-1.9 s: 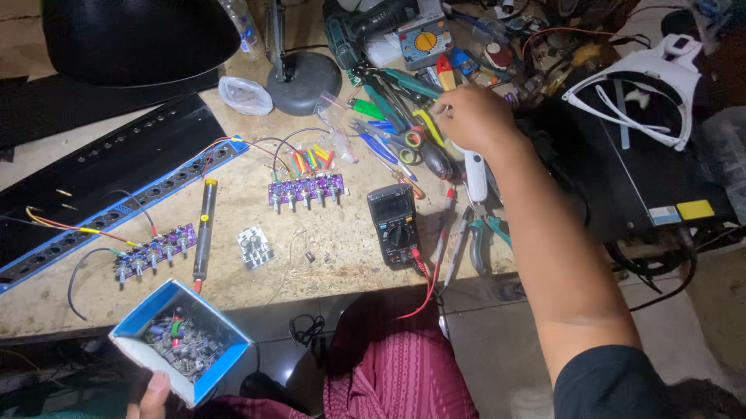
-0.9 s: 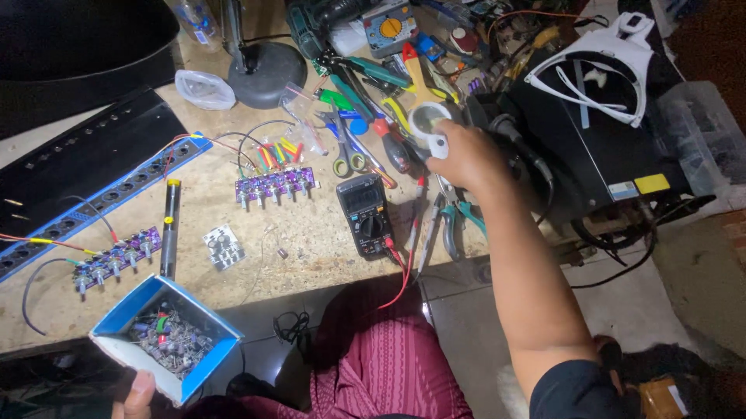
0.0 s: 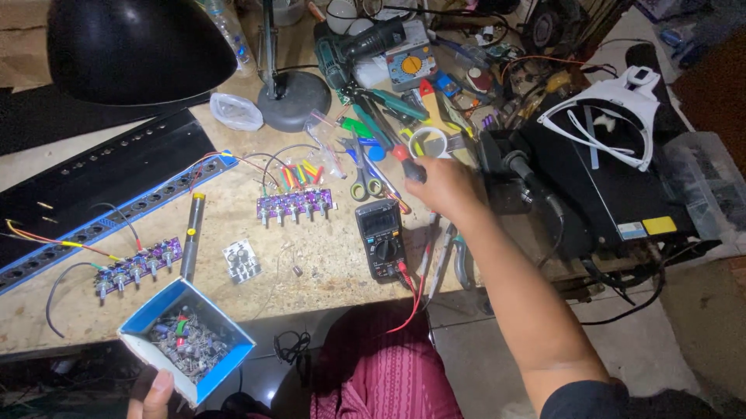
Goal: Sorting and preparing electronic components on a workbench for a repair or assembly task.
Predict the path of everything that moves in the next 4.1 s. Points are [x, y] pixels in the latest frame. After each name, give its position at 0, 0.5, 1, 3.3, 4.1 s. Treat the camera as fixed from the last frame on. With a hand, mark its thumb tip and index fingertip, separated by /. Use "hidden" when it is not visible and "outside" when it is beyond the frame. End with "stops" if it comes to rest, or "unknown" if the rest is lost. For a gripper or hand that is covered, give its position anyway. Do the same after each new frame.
blue cardboard box of components: [186, 340] [184, 339] [123, 365] hidden [137, 327]
white magnifying glass: [430, 148] hidden hidden [435, 137] [435, 166]
red and black screwdriver: [406, 159] [424, 134] [421, 135] [421, 135] hidden
scissors with black and yellow handles: [364, 177] [364, 177] [364, 162] [373, 155] [373, 155]
left hand: [165, 374]/[159, 366] [167, 375]/[148, 364] [96, 408]/[90, 380] unknown
right hand: [408, 182]/[414, 167] [429, 151]/[443, 128] [358, 183]/[362, 150] [427, 137]/[441, 125] [440, 114]/[427, 99]

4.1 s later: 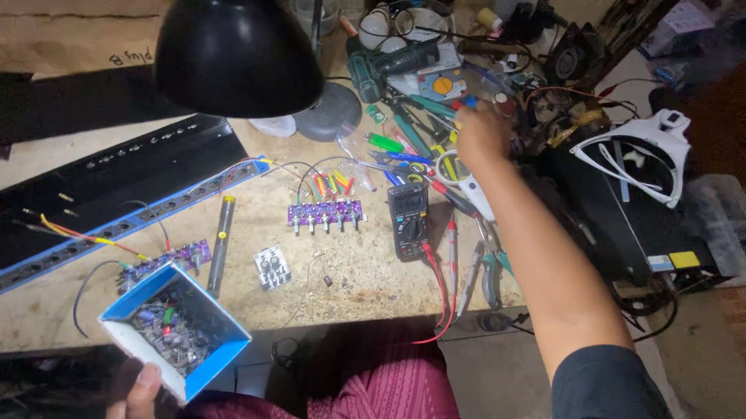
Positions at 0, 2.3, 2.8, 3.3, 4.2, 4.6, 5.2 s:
blue cardboard box of components: [175, 332] [217, 324] [212, 329] [211, 336] [217, 330] stops
metal tweezers: hidden hidden hidden hidden [329, 305] [287, 313] [255, 340]
left hand: [165, 380]/[152, 373] [200, 348]/[182, 333] [196, 352]/[177, 335] [186, 364]/[178, 332] [198, 362]/[181, 339] [205, 356]/[186, 343] [210, 352]/[182, 339]

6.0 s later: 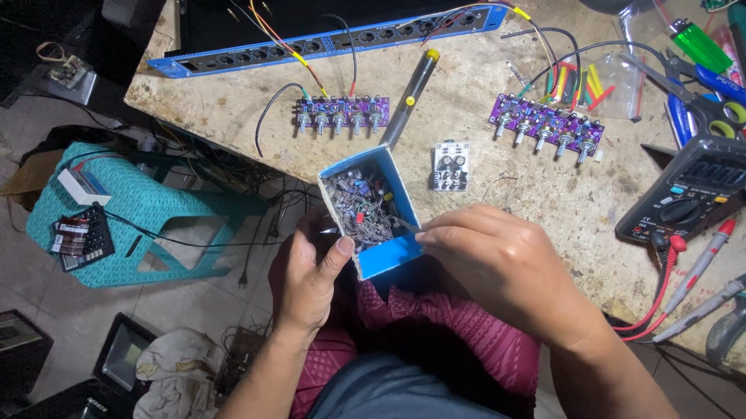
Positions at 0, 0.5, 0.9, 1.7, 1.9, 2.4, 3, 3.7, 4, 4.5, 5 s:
metal tweezers: [414, 228] [426, 241] [512, 274] [433, 250] [441, 251] [444, 252] [441, 258] [370, 217] [363, 210] [423, 211] [591, 221]
small dark capacitor: hidden hidden hidden hidden hidden hidden hidden hidden hidden [360, 189] [521, 191]
left hand: [349, 238]/[337, 203] [351, 239]/[337, 206] [354, 244]/[335, 206] [371, 257]/[336, 209] [371, 256]/[335, 207] [374, 257]/[335, 207] [363, 251]/[338, 205] [361, 245]/[331, 200] [360, 243]/[330, 199] [358, 239]/[331, 201] [352, 239]/[342, 205]
right hand: [430, 254]/[422, 245] [455, 278]/[442, 261] [500, 294]/[495, 273] [437, 270]/[433, 256] [444, 269]/[438, 252] [445, 273]/[440, 252] [445, 285]/[446, 270] [375, 227]/[375, 220] [371, 218]/[368, 212] [407, 210]/[409, 199] [580, 214]/[584, 211]

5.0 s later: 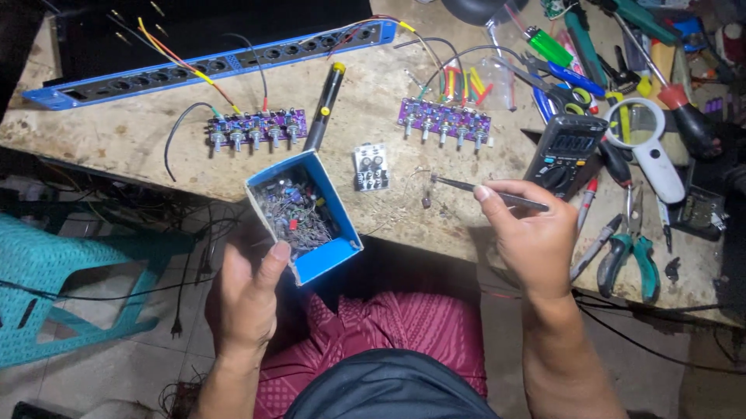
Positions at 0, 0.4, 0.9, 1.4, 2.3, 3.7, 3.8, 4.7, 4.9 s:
metal tweezers: [490, 193] [508, 195] [390, 254] [347, 243] [365, 223] [492, 213] [460, 244] [379, 238] [380, 237]
small dark capacitor: hidden hidden hidden hidden [316, 215] [421, 174] stops
left hand: [284, 245]/[270, 216] [280, 244]/[270, 210] [287, 246]/[269, 209] [286, 243]/[265, 213] [291, 241]/[261, 211] [295, 247]/[269, 214] [297, 249]/[270, 219] [314, 250]/[266, 215] [312, 249]/[267, 213]
right hand: [480, 188]/[483, 186] [497, 192]/[502, 186] [385, 270]/[385, 255] [335, 248]/[336, 237] [357, 222]/[356, 217] [481, 211]/[486, 203] [442, 241]/[448, 231] [369, 239]/[367, 237] [372, 237]/[370, 235]

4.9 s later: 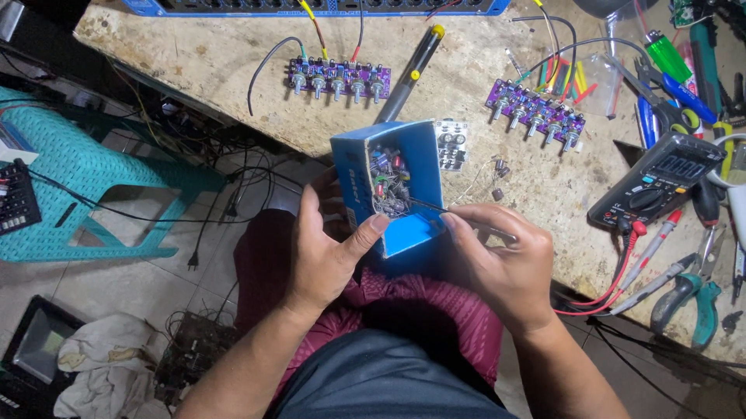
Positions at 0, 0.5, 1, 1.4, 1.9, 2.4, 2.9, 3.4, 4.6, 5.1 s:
blue cardboard box of components: [389, 187] [387, 186] [386, 185] [387, 181] [388, 183] [384, 190] [382, 187] [381, 191] [383, 191] [374, 185]
metal tweezers: [459, 220] [479, 215] [572, 214] [566, 218] [504, 257] [433, 232] [467, 205] [431, 236] [436, 249] [426, 205]
small dark capacitor: hidden [415, 185] [505, 173] [509, 180] stops
left hand: [390, 217]/[341, 170] [385, 215]/[340, 173] [375, 217]/[346, 179] [378, 211]/[347, 180] [379, 216]/[348, 183] [385, 222]/[338, 174] [368, 217]/[343, 174] [370, 223]/[341, 176] [370, 222]/[337, 172] [352, 209]/[342, 173]
right hand: [450, 218]/[449, 216] [467, 212]/[469, 208] [564, 206]/[568, 203] [562, 214]/[567, 210] [480, 255]/[487, 244] [432, 235]/[426, 227] [451, 217]/[457, 205] [415, 239]/[424, 233] [426, 252]/[427, 243] [427, 213]/[429, 206]

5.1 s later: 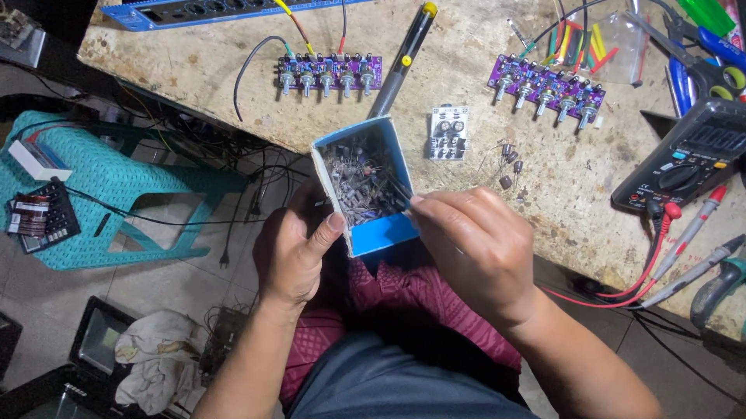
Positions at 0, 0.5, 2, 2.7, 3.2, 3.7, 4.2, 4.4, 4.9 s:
blue cardboard box of components: [365, 186] [366, 186] [369, 193] [373, 192] [373, 193] stops
metal tweezers: [410, 207] [385, 217] [428, 219] [449, 237] [467, 249] [416, 234] [477, 225] [438, 238] [420, 241]
left hand: [341, 214]/[333, 174] [344, 217]/[335, 175] [357, 227]/[328, 182] [361, 229]/[329, 183] [362, 231]/[328, 182] [373, 231]/[326, 178] [374, 227]/[328, 179] [382, 235]/[329, 182] [384, 245]/[329, 190]
right hand: [413, 216]/[414, 208] [389, 240]/[390, 225] [426, 231]/[429, 225] [449, 262]/[448, 246] [459, 265]/[469, 255] [418, 242]/[418, 234] [469, 227]/[475, 222] [447, 247]/[442, 240] [428, 247]/[428, 243]

